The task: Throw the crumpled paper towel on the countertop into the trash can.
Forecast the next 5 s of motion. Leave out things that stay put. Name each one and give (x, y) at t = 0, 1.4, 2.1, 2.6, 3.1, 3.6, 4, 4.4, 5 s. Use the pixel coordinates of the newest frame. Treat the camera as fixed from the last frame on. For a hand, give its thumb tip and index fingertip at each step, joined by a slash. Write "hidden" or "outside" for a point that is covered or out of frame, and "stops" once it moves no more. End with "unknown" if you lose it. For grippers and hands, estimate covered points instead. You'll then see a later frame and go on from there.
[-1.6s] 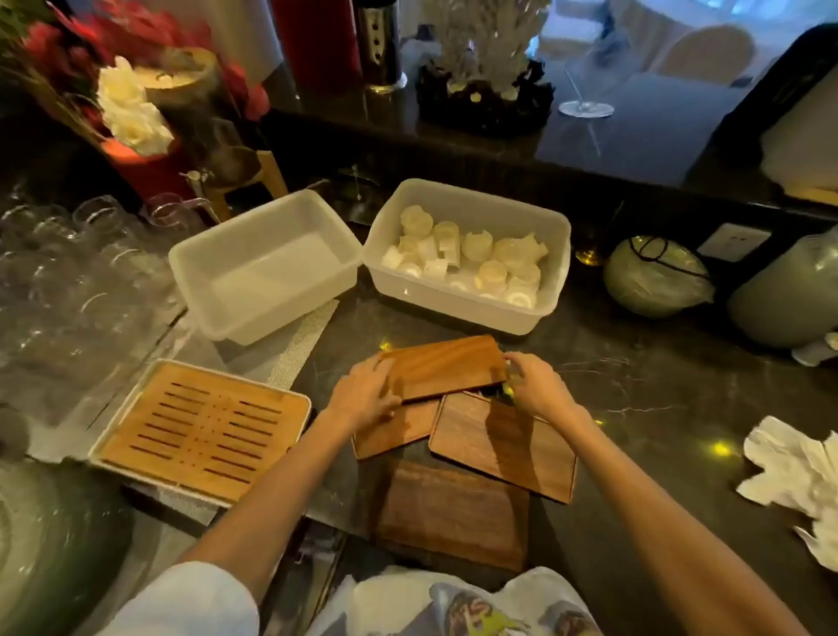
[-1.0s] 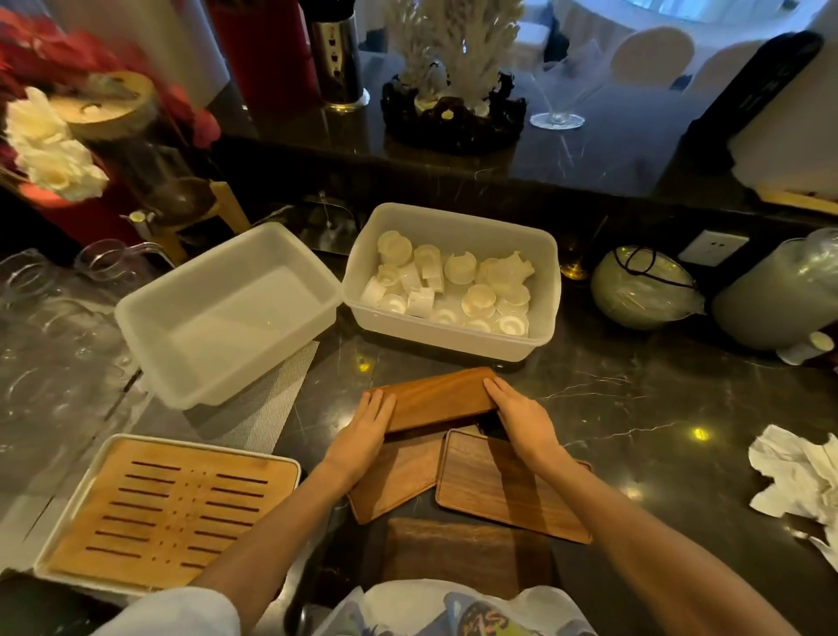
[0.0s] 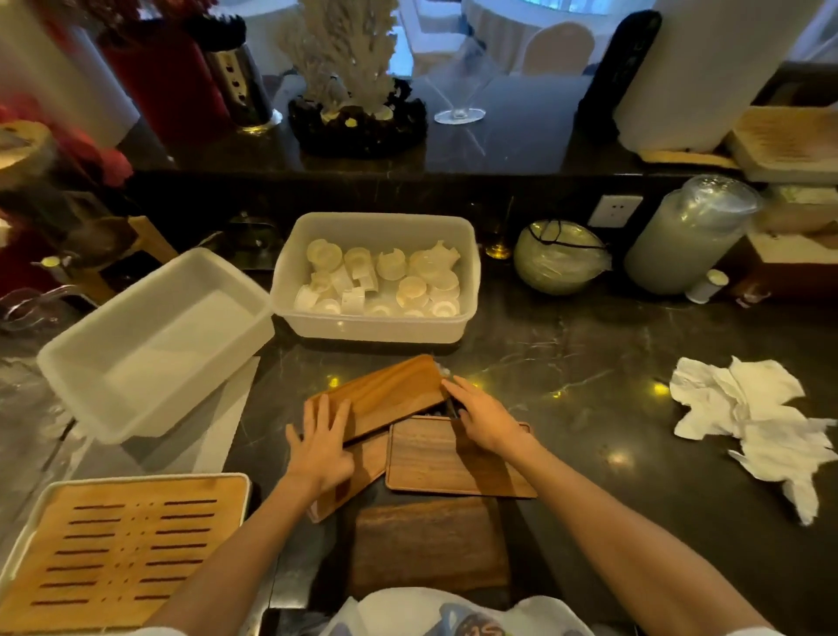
crumpled white paper towel: (700, 417) (674, 410) (699, 434) (666, 483) (742, 556) outside outside outside (649, 616)
crumpled white paper towel: (786, 459) (780, 465) outside outside outside outside outside outside (691, 632)
left hand: (348, 453)/(346, 399) (716, 433)/(713, 426) (696, 439)/(708, 437) (676, 500)/(662, 471) (762, 568)/(768, 542) outside outside outside (660, 629)/(657, 598)
right hand: (462, 409)/(446, 377) (804, 482)/(783, 462) outside outside/(832, 516) outside outside outside outside outside/(691, 617)

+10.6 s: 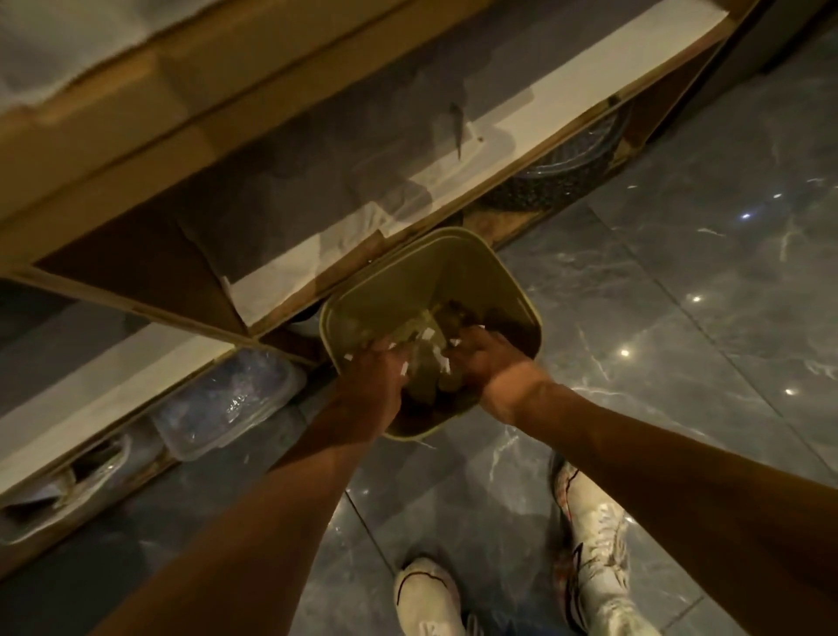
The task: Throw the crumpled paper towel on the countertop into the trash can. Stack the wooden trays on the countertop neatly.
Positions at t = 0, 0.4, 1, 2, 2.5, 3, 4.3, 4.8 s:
left hand: (407, 370)/(414, 338) (386, 378)/(394, 353) unknown
right hand: (445, 383)/(436, 350) (468, 371)/(465, 343) unknown

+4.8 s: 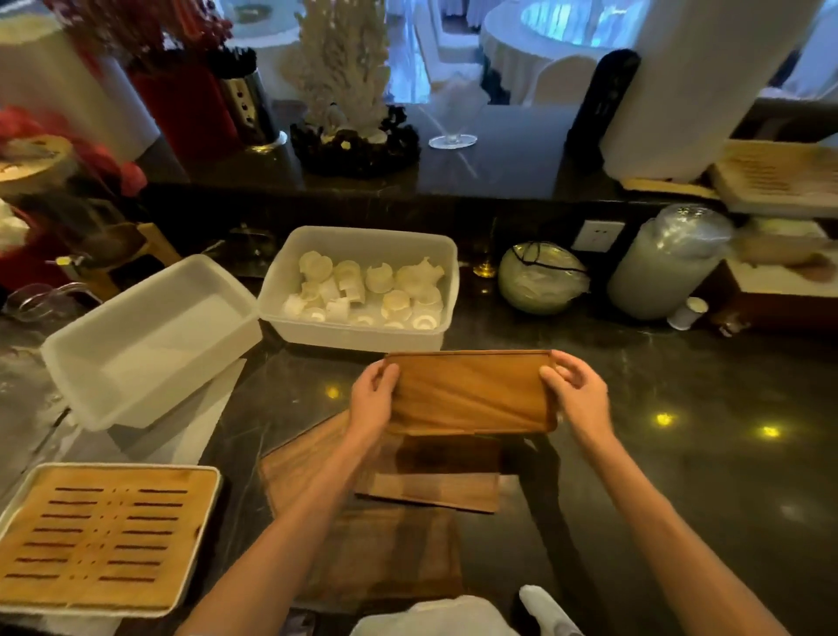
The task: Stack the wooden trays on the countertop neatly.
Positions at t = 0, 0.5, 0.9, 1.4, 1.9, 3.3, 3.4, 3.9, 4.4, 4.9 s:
golden-brown wooden tray: (470, 392) (680, 454) (708, 526) (713, 535) (726, 550) (726, 550) (726, 550) (726, 550) hidden hidden
light brown wooden tray: (429, 472) (429, 472) (429, 472) (429, 472) (423, 465) (543, 451) (583, 464) (668, 508) (670, 519) (669, 521)
left hand: (393, 365)/(398, 358) (592, 438)/(575, 415) (601, 509)/(590, 486) (602, 515)/(593, 490) (514, 472)/(506, 467) (476, 434)/(471, 425) (514, 449)/(509, 438) (601, 492)/(598, 487) (601, 505)/(601, 495) (606, 510)/(600, 499)
right hand: (545, 368)/(550, 351) (753, 461)/(747, 445) (776, 525)/(768, 507) (770, 536)/(766, 519) (632, 477)/(622, 461) (625, 468)/(627, 458) (672, 481)/(672, 471) (762, 521)/(756, 509) (767, 528)/(762, 516) (771, 530)/(763, 516)

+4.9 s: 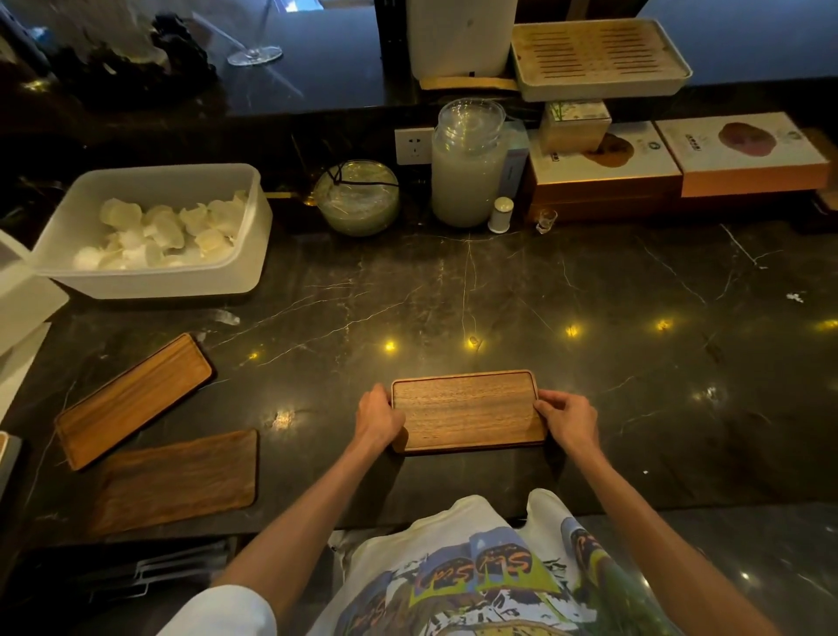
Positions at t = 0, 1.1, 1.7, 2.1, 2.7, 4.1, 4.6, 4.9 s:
dark brown wooden tray: (175, 481) (175, 481) (182, 481) (185, 480) (246, 387) (466, 409) stops
left hand: (397, 410)/(391, 401) (386, 407)/(378, 393) (129, 464)/(121, 450) (99, 495)/(90, 486) (154, 395)/(163, 372) (402, 404)/(399, 401) (394, 401)/(394, 400) (393, 403)/(393, 407)
right hand: (539, 402)/(540, 392) (502, 402)/(513, 385) (256, 426)/(264, 415) (238, 448)/(257, 430) (320, 407)/(327, 391) (542, 409)/(535, 400) stops

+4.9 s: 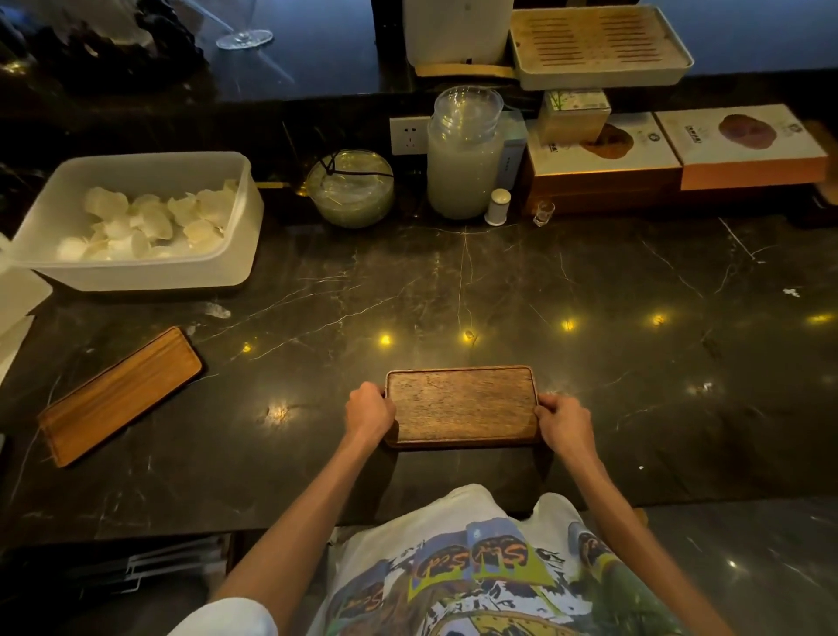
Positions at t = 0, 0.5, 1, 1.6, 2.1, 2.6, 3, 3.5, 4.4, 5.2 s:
orange-brown wooden tray: (119, 395) (119, 395) (119, 395) (142, 398) (335, 380) (463, 399) stops
left hand: (388, 398)/(388, 402) (376, 391)/(378, 401) (106, 386)/(119, 390) (60, 428)/(62, 424) (252, 387)/(252, 363) (385, 403)/(386, 386) (393, 406)/(387, 388) (401, 398)/(409, 392) (413, 384)/(408, 369) (411, 399)/(396, 400)
right hand: (535, 405)/(530, 398) (516, 399)/(519, 396) (202, 370)/(214, 359) (199, 371)/(211, 368) (405, 384)/(414, 373) (544, 404)/(541, 385) (542, 408)/(540, 390) (535, 376)/(520, 374) (521, 429)/(518, 384) (526, 405)/(534, 398)

